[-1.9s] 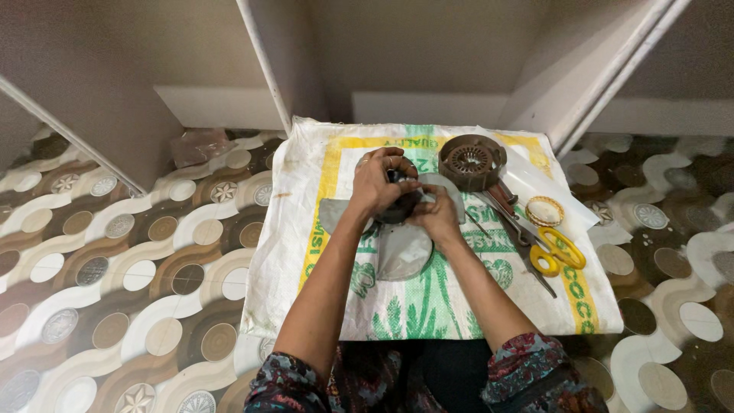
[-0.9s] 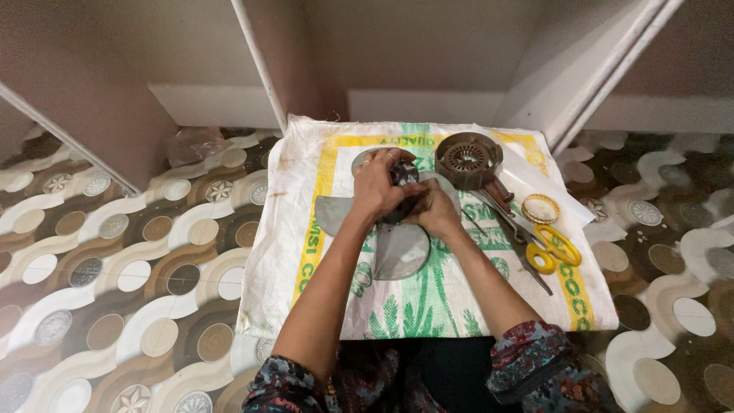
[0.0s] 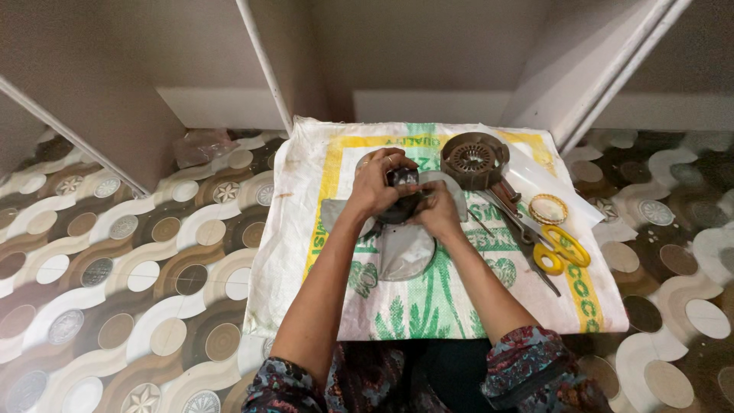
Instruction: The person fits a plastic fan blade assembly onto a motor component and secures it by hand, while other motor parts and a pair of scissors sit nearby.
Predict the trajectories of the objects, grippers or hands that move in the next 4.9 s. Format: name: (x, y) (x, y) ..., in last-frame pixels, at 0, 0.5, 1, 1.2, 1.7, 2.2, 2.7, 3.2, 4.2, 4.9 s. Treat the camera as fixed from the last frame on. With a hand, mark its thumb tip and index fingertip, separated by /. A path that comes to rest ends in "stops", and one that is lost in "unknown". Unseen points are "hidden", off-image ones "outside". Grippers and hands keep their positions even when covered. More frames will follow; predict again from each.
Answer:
left hand: (416, 189)/(412, 166) (419, 187)/(410, 175) (413, 187)/(409, 182) (418, 188)/(411, 186) (419, 188)/(417, 180) (424, 186)/(418, 182) (425, 185)/(415, 168) (423, 191)/(410, 156) (427, 191)/(411, 155) (428, 190)/(419, 175)
right hand: (407, 218)/(421, 188) (405, 220)/(417, 187) (412, 197)/(422, 184) (409, 193)/(415, 183) (416, 210)/(414, 188) (417, 196)/(422, 188) (411, 218)/(416, 190) stops

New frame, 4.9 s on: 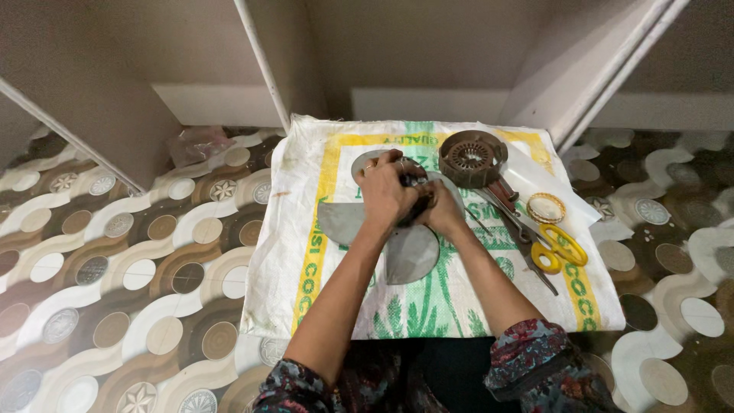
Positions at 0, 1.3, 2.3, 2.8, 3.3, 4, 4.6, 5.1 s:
dark round fan motor: (411, 181) (403, 180) (395, 182) (398, 185) (400, 184) (406, 183) (395, 188) (391, 183)
left hand: (427, 189)/(418, 174) (422, 185)/(407, 156) (419, 183)/(404, 160) (415, 194)/(415, 167) (417, 189)/(415, 164) (421, 202)/(415, 159) (412, 191)/(405, 170) (400, 168)/(383, 150)
right hand: (409, 221)/(423, 192) (412, 210)/(422, 193) (412, 215)/(417, 184) (412, 215)/(414, 188) (406, 222)/(413, 200) (413, 222)/(414, 200) (425, 189)/(425, 172) (413, 179)/(421, 179)

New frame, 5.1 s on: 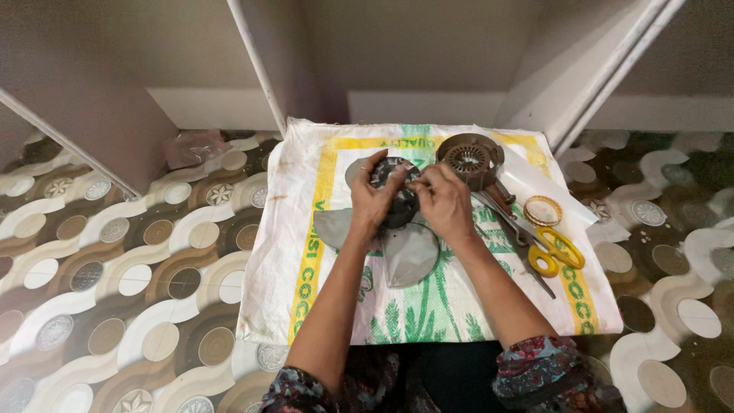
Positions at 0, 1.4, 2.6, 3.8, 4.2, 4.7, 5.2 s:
dark round fan motor: (393, 185) (389, 179) (382, 177) (384, 184) (380, 174) (377, 182) (382, 179)
left hand: (403, 169)/(385, 152) (400, 207)/(370, 134) (400, 222)/(366, 158) (386, 219)/(362, 160) (409, 215)/(377, 178) (401, 220)/(372, 168) (398, 222)/(368, 165)
right hand: (415, 181)/(424, 181) (402, 171)/(421, 160) (369, 198)/(386, 160) (375, 208)/(360, 158) (353, 181)/(391, 155) (370, 203)/(367, 163) (372, 198)/(373, 159)

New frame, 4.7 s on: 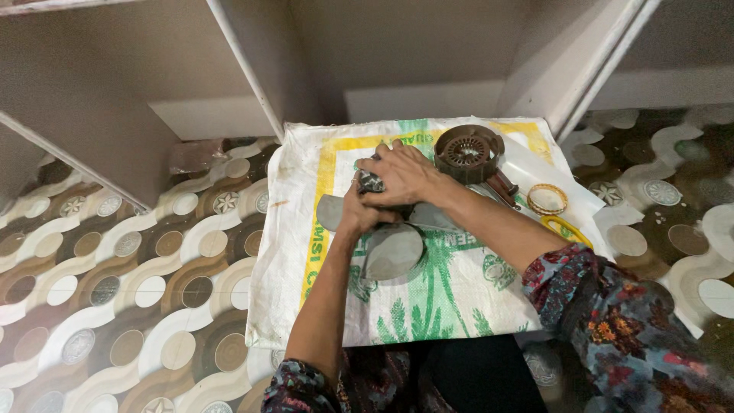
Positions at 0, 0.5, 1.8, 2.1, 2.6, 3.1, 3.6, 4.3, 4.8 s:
left hand: (399, 218)/(367, 167) (396, 219)/(362, 165) (389, 213)/(382, 185) (413, 216)/(370, 172) (411, 209)/(374, 175) (404, 200)/(375, 181) (411, 211)/(372, 177) (412, 207)/(376, 170) (407, 223)/(368, 173)
right hand: (366, 202)/(362, 163) (367, 198)/(367, 158) (354, 186)/(369, 153) (366, 191)/(384, 153) (368, 196)/(373, 155) (365, 189)/(385, 151) (368, 196)/(375, 156) (361, 197)/(378, 151) (380, 211)/(369, 163)

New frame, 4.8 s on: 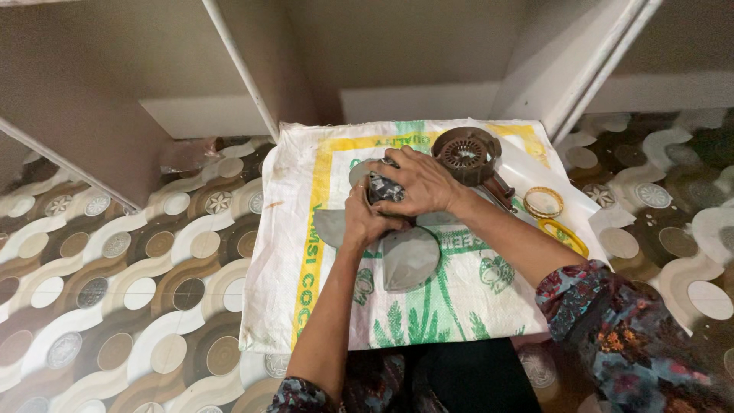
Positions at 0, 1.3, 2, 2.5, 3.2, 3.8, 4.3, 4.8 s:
dark round fan motor: (384, 187) (376, 184) (383, 179) (393, 184) (403, 184) stops
left hand: (406, 225)/(366, 174) (410, 219)/(371, 176) (408, 220)/(368, 175) (399, 218)/(380, 146) (421, 214)/(411, 154) (433, 192)/(397, 153) (425, 182)/(398, 157) (424, 191)/(406, 155)
right hand: (379, 213)/(368, 164) (371, 207)/(366, 156) (379, 204)/(370, 153) (410, 140)/(387, 152) (445, 163)/(410, 162) (377, 219)/(397, 181) (375, 219)/(392, 185) (372, 223)/(396, 180)

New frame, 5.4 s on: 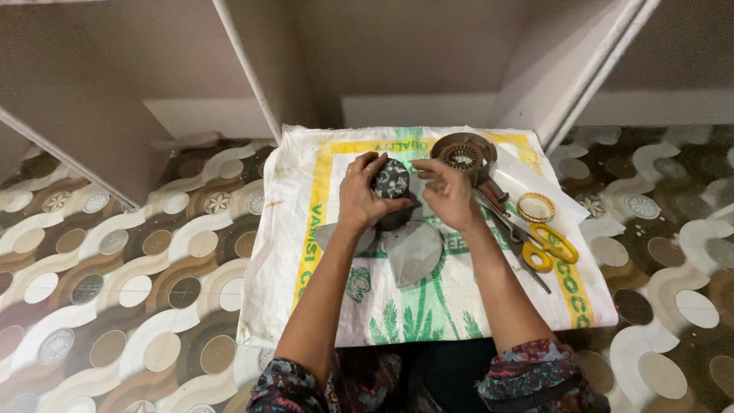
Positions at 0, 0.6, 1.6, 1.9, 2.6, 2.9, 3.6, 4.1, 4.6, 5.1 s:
dark round fan motor: (391, 186) (388, 188) (386, 188) (397, 190) (400, 189) (394, 186) (399, 187) (411, 190) (406, 193) (400, 192)
grey plastic fan blade assembly: (391, 227) (389, 229) (389, 229) (392, 229) (390, 228) (392, 227) (395, 230) (395, 232) (397, 241) (394, 239)
left hand: (409, 204)/(383, 157) (401, 209)/(384, 158) (404, 202)/(377, 157) (411, 205)/(386, 157) (407, 216)/(389, 162) (406, 204)/(387, 156) (406, 209)/(393, 160) (420, 202)/(395, 160) (413, 214)/(397, 167) (409, 213)/(391, 164)
right hand: (424, 191)/(413, 163) (405, 190)/(402, 187) (402, 191)/(404, 182) (411, 186)/(410, 176) (413, 218)/(413, 202) (416, 210)/(411, 197) (401, 233)/(405, 190) (393, 233)/(408, 182) (384, 243)/(416, 187) (384, 244)/(405, 195)

